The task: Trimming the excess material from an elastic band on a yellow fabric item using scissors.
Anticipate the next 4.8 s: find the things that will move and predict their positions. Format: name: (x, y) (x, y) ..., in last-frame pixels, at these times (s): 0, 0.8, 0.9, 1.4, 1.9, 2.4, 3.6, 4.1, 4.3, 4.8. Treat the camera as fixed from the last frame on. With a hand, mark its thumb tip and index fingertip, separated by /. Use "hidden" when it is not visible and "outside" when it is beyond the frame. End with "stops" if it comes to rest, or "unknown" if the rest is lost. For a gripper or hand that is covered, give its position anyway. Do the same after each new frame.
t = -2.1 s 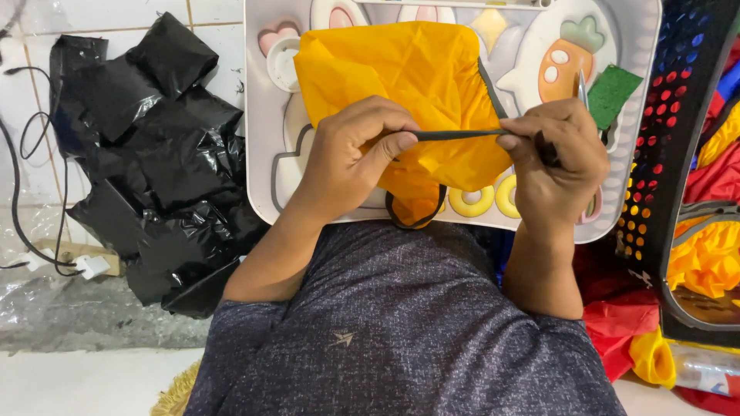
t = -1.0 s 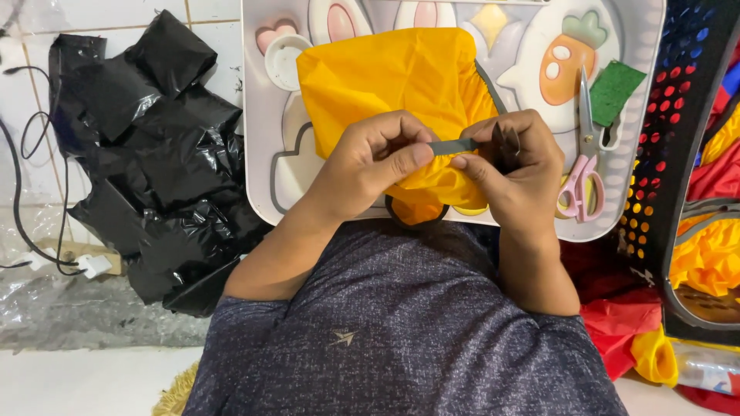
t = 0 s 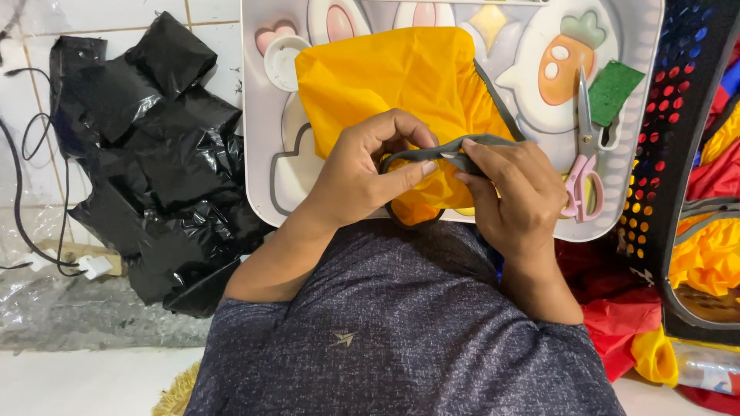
yellow fabric cover with gray elastic band: (416, 102) (424, 86) (410, 79) (409, 105) (410, 116) (409, 117) (420, 113) (404, 103) (408, 99) (408, 119)
black thread snips: (465, 162) (571, 164) (553, 164) (533, 139) (553, 142) (538, 143) (466, 159) (541, 169) (500, 176) (539, 140)
left hand: (430, 168)/(432, 148) (403, 112)/(399, 90) (404, 122)/(418, 97) (421, 156)/(397, 168) (408, 153)/(384, 159) (407, 159)/(390, 162) (429, 158)/(419, 131) (440, 166)/(435, 144) (436, 166)/(441, 149) (407, 171)/(414, 171)
right hand: (455, 164)/(464, 141) (511, 143)/(529, 143) (509, 140)/(527, 137) (499, 148)/(496, 138) (519, 144)/(528, 132) (502, 144)/(516, 137) (461, 164)/(475, 131) (498, 169)/(540, 144) (461, 167)/(462, 152) (510, 142)/(500, 145)

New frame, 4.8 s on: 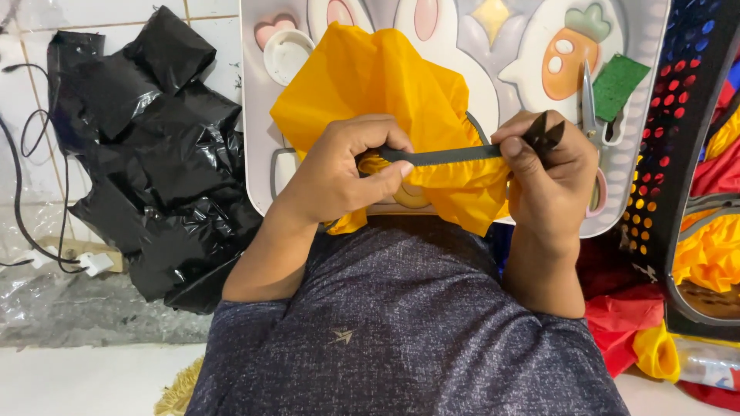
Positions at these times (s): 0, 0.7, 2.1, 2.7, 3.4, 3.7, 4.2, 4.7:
yellow fabric cover with gray elastic band: (407, 116) (418, 117) (404, 99) (409, 99) (415, 103) (416, 103) (415, 115) (411, 123)
black thread snips: (541, 136) (541, 140) (504, 158) (470, 151) (525, 169) (513, 179) (549, 146) (560, 130)
left hand: (406, 169)/(413, 170) (406, 174)/(407, 169) (413, 152)/(414, 150) (422, 159)/(418, 156) (432, 163)/(442, 160) (441, 173)/(455, 167) (412, 134)/(422, 143) (400, 134)/(396, 166)
right hand: (511, 139)/(501, 142) (510, 137)/(502, 142) (486, 166)/(505, 118) (463, 158)/(469, 133) (510, 178)/(524, 140) (466, 169)/(481, 143) (511, 144)/(505, 146) (522, 138)/(516, 136)

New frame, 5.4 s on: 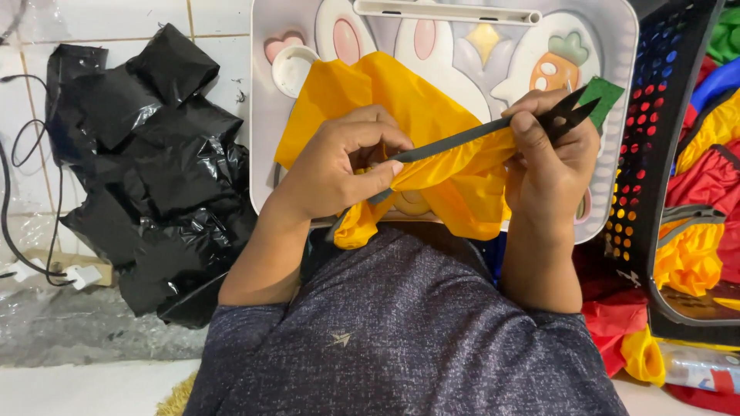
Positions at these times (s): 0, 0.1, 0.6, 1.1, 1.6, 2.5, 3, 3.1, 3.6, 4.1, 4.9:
yellow fabric cover with gray elastic band: (416, 133) (413, 127) (413, 116) (417, 116) (420, 117) (420, 123) (424, 124) (424, 124) (425, 119) (427, 121) (431, 125)
black thread snips: (563, 117) (575, 110) (586, 117) (605, 121) (586, 126) (572, 110) (560, 112) (558, 132) (475, 149) (475, 152) (443, 164)
left hand: (397, 166)/(415, 156) (399, 163)/(406, 155) (391, 138)/(402, 138) (387, 144)/(389, 133) (419, 140)/(403, 138) (405, 164)/(408, 141) (399, 151)/(410, 136) (404, 151)/(408, 136) (411, 147)/(424, 140) (409, 158)/(424, 137) (410, 161)/(415, 119)
right hand: (521, 116)/(518, 118) (529, 112)/(532, 110) (543, 116)/(546, 112) (563, 121)/(569, 118) (544, 123)/(543, 120) (526, 109)/(537, 100) (528, 97)/(548, 83) (529, 110)/(549, 94) (443, 137)/(447, 132) (470, 159)/(476, 127) (437, 175)/(450, 144)

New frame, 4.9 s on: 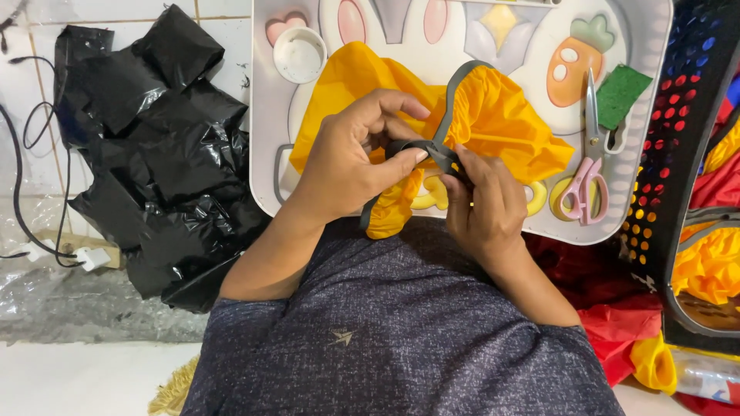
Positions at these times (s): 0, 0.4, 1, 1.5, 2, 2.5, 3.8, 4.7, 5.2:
black thread snips: (451, 162) (475, 165) (455, 163) (461, 168) (450, 165) (476, 157) (446, 166) (441, 167) (436, 167)
left hand: (416, 158)/(423, 115) (417, 156)/(423, 115) (422, 158)/(426, 120) (417, 148)/(424, 127) (417, 151)/(420, 124) (415, 148)/(418, 118) (415, 152)/(413, 120) (409, 149)/(407, 123) (410, 149)/(405, 122)
right hand: (444, 173)/(459, 141) (465, 173)/(475, 140) (448, 169)/(460, 145) (448, 173)/(467, 143) (445, 172)/(459, 147) (470, 167)/(480, 131) (443, 168)/(458, 153) stops

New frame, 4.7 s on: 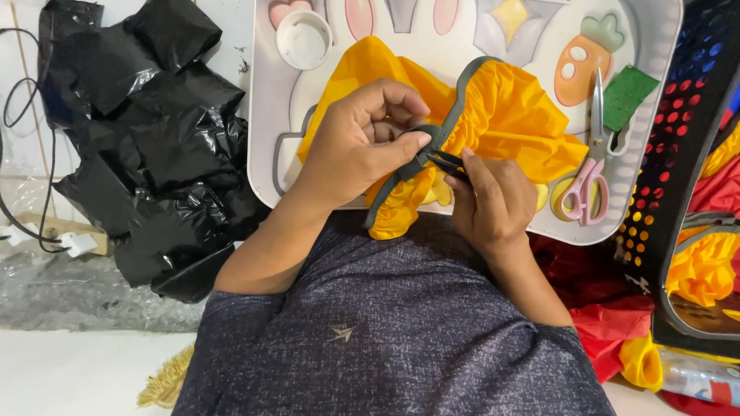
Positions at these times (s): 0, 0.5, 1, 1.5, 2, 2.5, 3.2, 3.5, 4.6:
black thread snips: (450, 164) (445, 164) (449, 168) (447, 166) (458, 168) (455, 159) (456, 165) (471, 162) (464, 158)
left hand: (421, 145)/(420, 117) (421, 144)/(419, 116) (422, 145)/(419, 117) (421, 144)/(418, 117) (421, 146)/(423, 117) (421, 160)/(435, 114) (421, 153)/(430, 114) (424, 155)/(431, 115) (425, 155)/(440, 118)

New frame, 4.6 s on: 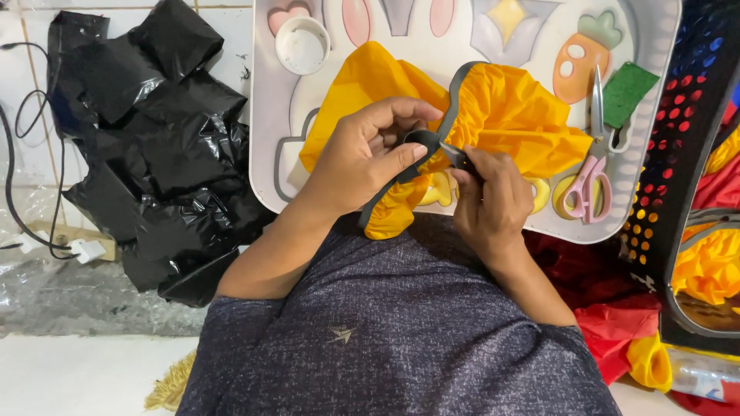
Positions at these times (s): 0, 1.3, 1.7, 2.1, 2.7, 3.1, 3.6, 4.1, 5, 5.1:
yellow fabric cover with gray elastic band: (449, 119) (442, 124) (437, 126) (435, 129) stops
black thread snips: (460, 158) (485, 138) (486, 158) (464, 173) (451, 173) stops
left hand: (420, 156)/(434, 119) (440, 170)/(435, 142) (434, 171)/(431, 151) (430, 171)/(429, 153) (427, 169)/(431, 159) (426, 168)/(430, 160) stops
right hand: (456, 163)/(471, 149) (456, 152)/(479, 123) (467, 166)/(483, 133) (458, 178)/(464, 150) stops

